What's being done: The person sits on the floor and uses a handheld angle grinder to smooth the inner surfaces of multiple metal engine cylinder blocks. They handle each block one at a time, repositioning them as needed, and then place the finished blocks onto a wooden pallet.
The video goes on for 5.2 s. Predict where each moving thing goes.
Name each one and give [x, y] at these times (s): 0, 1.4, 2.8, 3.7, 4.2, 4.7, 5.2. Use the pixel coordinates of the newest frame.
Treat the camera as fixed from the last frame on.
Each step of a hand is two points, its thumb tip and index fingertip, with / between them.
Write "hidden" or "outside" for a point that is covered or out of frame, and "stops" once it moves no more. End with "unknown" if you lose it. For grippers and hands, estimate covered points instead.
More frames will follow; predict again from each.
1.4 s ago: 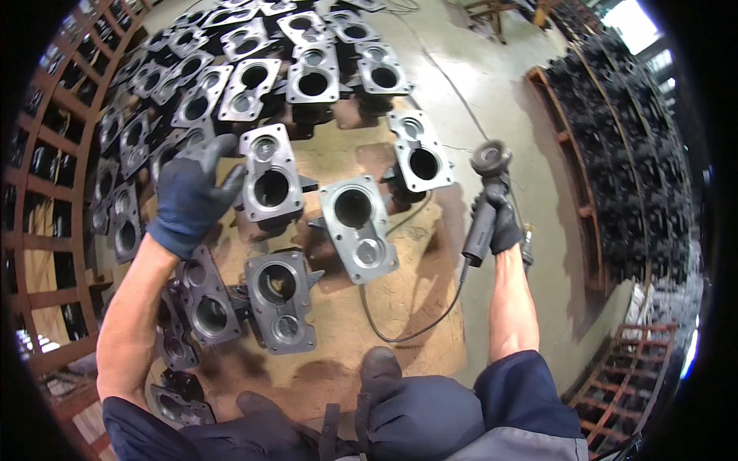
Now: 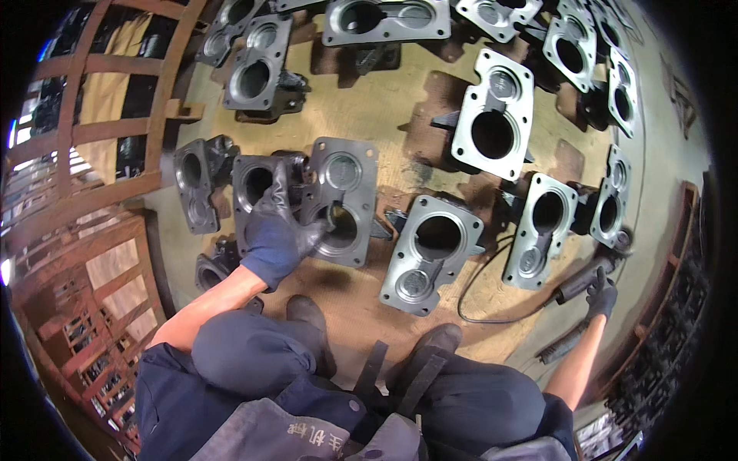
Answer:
grey machined metal casting: [339, 202] [337, 247] hidden [267, 15] [322, 84] [364, 91] [391, 79]
grey machined metal casting: [429, 254] [426, 251] [614, 417] [623, 237] [599, 134] [587, 155] [569, 148]
grey machined metal casting: [258, 198] [266, 234] hidden [145, 69] [246, 148] [292, 164] [346, 146]
left hand: [319, 223]/[284, 164] [308, 251]/[305, 227] outside [215, 84]/[201, 87] [310, 126]/[306, 130] [365, 131]/[339, 147] [398, 111]/[374, 118]
right hand: [602, 268]/[597, 277] [414, 285]/[413, 292] [595, 446]/[584, 453] [627, 285]/[617, 306] [615, 153]/[622, 172] [616, 172]/[623, 178] [618, 170]/[616, 173]

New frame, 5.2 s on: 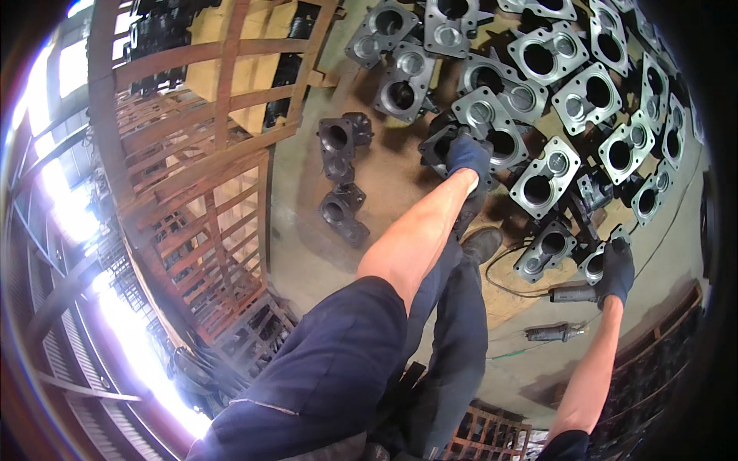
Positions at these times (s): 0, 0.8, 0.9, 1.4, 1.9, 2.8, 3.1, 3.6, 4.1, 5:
dark metal casting: [344, 213] [341, 203] [339, 203] [341, 204] [312, 213] [440, 41] [366, 86] [332, 108] [351, 82] [347, 92]
grey machined metal casting: [339, 149] [339, 149] [339, 149] [344, 149] [410, 232] [572, 155] [574, 160] [514, 246] [482, 231] [501, 241]
left hand: [489, 144]/[472, 139] [357, 209]/[345, 215] [358, 208]/[348, 213] [366, 215]/[363, 218] [314, 218]/[304, 193] [431, 51]/[428, 44] [357, 103]/[358, 97] [333, 117]/[328, 115] [350, 93]/[341, 92] [362, 118]/[356, 99]
right hand: [612, 241]/[614, 241] [382, 201]/[401, 199] [365, 181]/[387, 178] [352, 150]/[353, 154] [414, 234]/[427, 234] [574, 159]/[582, 181] [571, 175]/[580, 181] [512, 261]/[510, 255] [481, 240]/[480, 240] [501, 253]/[506, 251]

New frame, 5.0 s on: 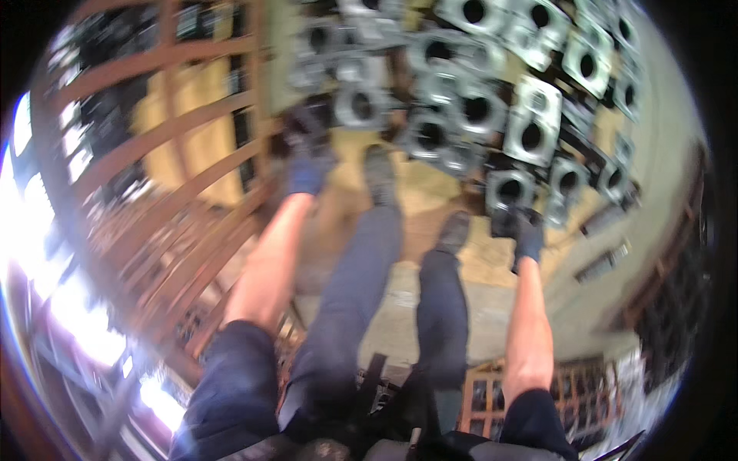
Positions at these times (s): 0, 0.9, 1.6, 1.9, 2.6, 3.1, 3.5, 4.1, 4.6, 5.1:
dark metal casting: [307, 130] [252, 166] stops
black metal casting: hidden [131, 53] [131, 53] [131, 53] [175, 41] [154, 120] [165, 131] [187, 127] [183, 132] [185, 137]
black metal casting: hidden [155, 43] [155, 43] [155, 43] [155, 43] [155, 43] [155, 43] [193, 40] [173, 60] [33, 143]
left hand: [332, 148]/[318, 133] [137, 364]/[118, 356] [65, 204]/[62, 193] [114, 78]/[105, 69] [185, 41]/[188, 41] [160, 123]/[166, 118] [168, 136]/[171, 139] [186, 130]/[194, 131] [180, 131]/[189, 132] [180, 141]/[185, 140]
right hand: [515, 212]/[518, 208] [408, 299]/[421, 280] unknown

